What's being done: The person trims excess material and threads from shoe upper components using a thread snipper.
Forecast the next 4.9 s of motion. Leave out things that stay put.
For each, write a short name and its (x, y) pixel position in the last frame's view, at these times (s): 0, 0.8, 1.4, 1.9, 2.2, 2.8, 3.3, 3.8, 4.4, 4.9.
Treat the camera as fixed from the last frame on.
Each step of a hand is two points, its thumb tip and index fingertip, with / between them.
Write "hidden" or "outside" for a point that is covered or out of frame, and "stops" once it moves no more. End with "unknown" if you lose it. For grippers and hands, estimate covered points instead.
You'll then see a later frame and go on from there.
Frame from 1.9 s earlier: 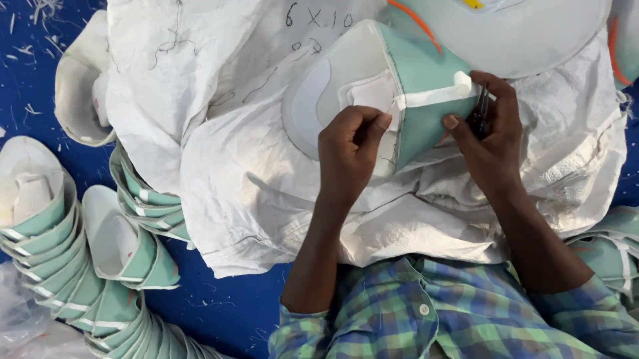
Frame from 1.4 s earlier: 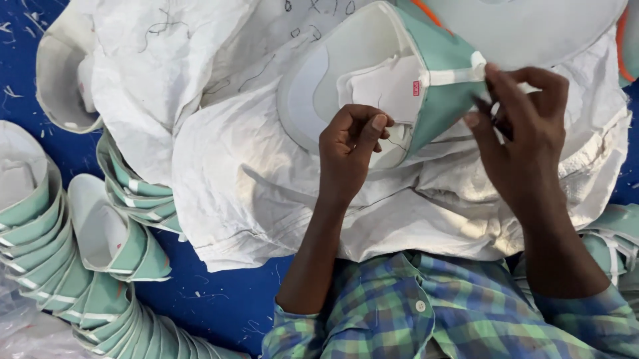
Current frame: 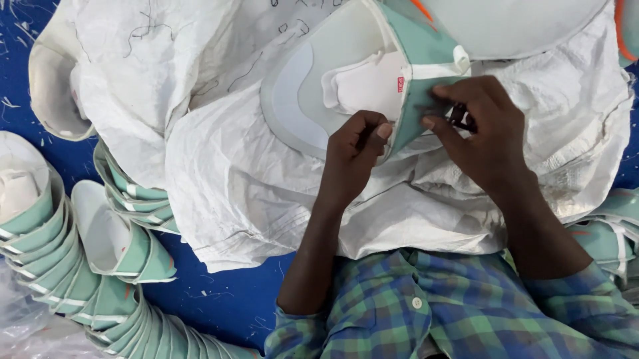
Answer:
mint and grey shoe upper: (364, 80) (365, 77) (363, 75) (369, 74) (365, 72) (390, 65) (384, 76) (379, 72) (379, 72) (384, 7)
dark thread snipper: (451, 114) (436, 120) (433, 119) (447, 109) (455, 103) (475, 97) (419, 117) (401, 119) (398, 122) (573, 44)
left hand: (387, 129)/(387, 131) (387, 144)/(384, 115) (387, 132)/(383, 129) (394, 128)/(390, 121) (293, 118)/(265, 98) (364, 105)/(352, 76) (379, 130)/(380, 102) (383, 134)/(388, 109) (385, 140)/(391, 113) (337, 105)/(327, 76)
right hand: (428, 117)/(444, 90) (410, 129)/(428, 103) (412, 128)/(431, 101) (405, 128)/(412, 117) (423, 109)/(448, 85) (451, 99)/(484, 78) (407, 131)/(418, 97) (407, 126)/(413, 111) (405, 130)/(412, 114) (528, 51)/outside

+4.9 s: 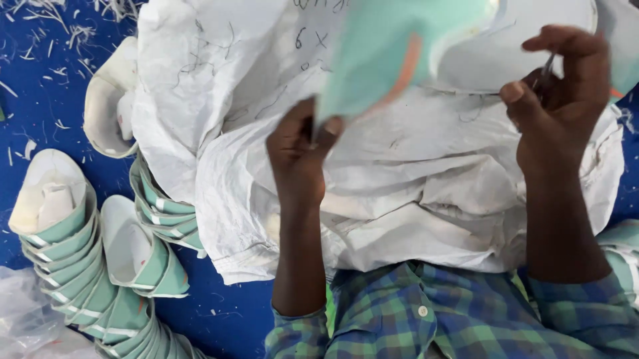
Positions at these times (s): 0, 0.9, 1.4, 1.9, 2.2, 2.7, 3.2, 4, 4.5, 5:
mint and grey shoe upper: (389, 50) (386, 93) (446, 86) (416, 85) (392, 96) (409, 87) (398, 89) (391, 135) (390, 135) (330, 78)
dark thread snipper: (543, 80) (558, 88) (565, 92) (544, 101) (532, 106) (536, 81) (529, 80) (477, 106) (477, 107) hidden
left hand: (350, 126)/(342, 102) (304, 102)/(295, 91) (267, 112)/(260, 95) (331, 123)/(346, 110) (320, 139)/(310, 109) (339, 141)/(307, 94) (336, 140)/(293, 93) (360, 137)/(346, 99) (354, 136)/(351, 109) (350, 194)/(291, 106)
right hand: (507, 85)/(549, 44) (431, 136)/(440, 98) (501, 104)/(525, 54) (464, 124)/(479, 92) (513, 101)/(487, 78) (499, 83)/(500, 63) (495, 79)/(485, 58) (439, 114)/(435, 97) (440, 113)/(436, 94) (386, 180)/(380, 175)

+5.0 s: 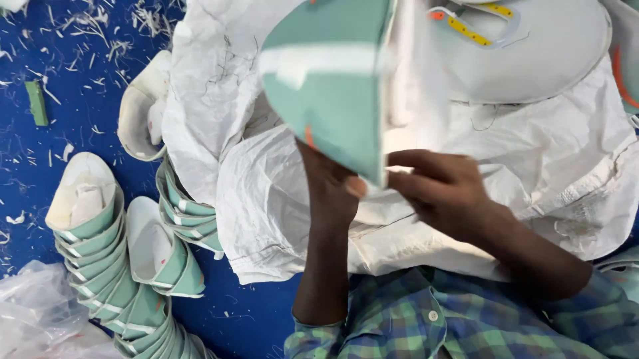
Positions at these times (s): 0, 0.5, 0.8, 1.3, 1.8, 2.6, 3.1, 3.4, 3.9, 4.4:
mint and grey shoe upper: (349, 80) (380, 145) (394, 102) (368, 107) (371, 108) (364, 114) (377, 118) (376, 121) (378, 126) (372, 129)
dark thread snipper: hidden hidden hidden hidden hidden hidden (499, 108) (493, 112) (469, 116) (467, 123)
left hand: (365, 190)/(311, 106) (269, 143)/(298, 112) (328, 153)/(330, 125) (300, 135)/(328, 108) (315, 151)/(333, 133) (319, 152)/(334, 140) (343, 116)/(357, 108) (332, 119)/(343, 113) (396, 136)/(390, 119) (430, 138)/(430, 132)
right hand: (400, 180)/(394, 175) (469, 122)/(492, 64) (462, 103)/(468, 77) (426, 127)/(438, 96) (423, 130)/(434, 100) (454, 119)/(451, 103) (474, 120)/(483, 75) (460, 110)/(466, 100) (444, 119)/(452, 111) (442, 132)/(455, 98)

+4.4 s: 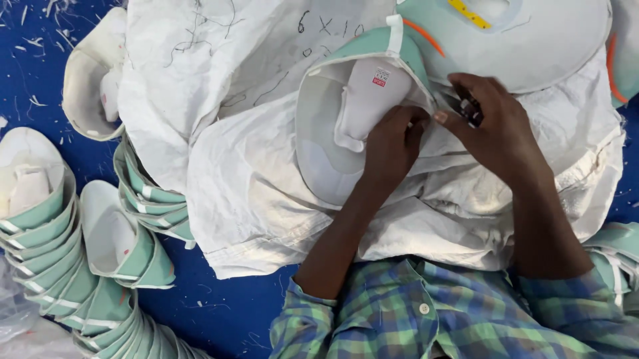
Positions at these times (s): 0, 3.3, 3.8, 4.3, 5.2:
mint and grey shoe upper: (361, 112) hidden hidden hidden outside
left hand: (421, 123)/(422, 117) (367, 337)/(411, 319) (359, 335)/(391, 319) (357, 332)/(380, 315) (430, 48)/(424, 17)
right hand: (437, 117)/(454, 80) (589, 8)/(593, 3) outside outside (584, 41)/(573, 10)

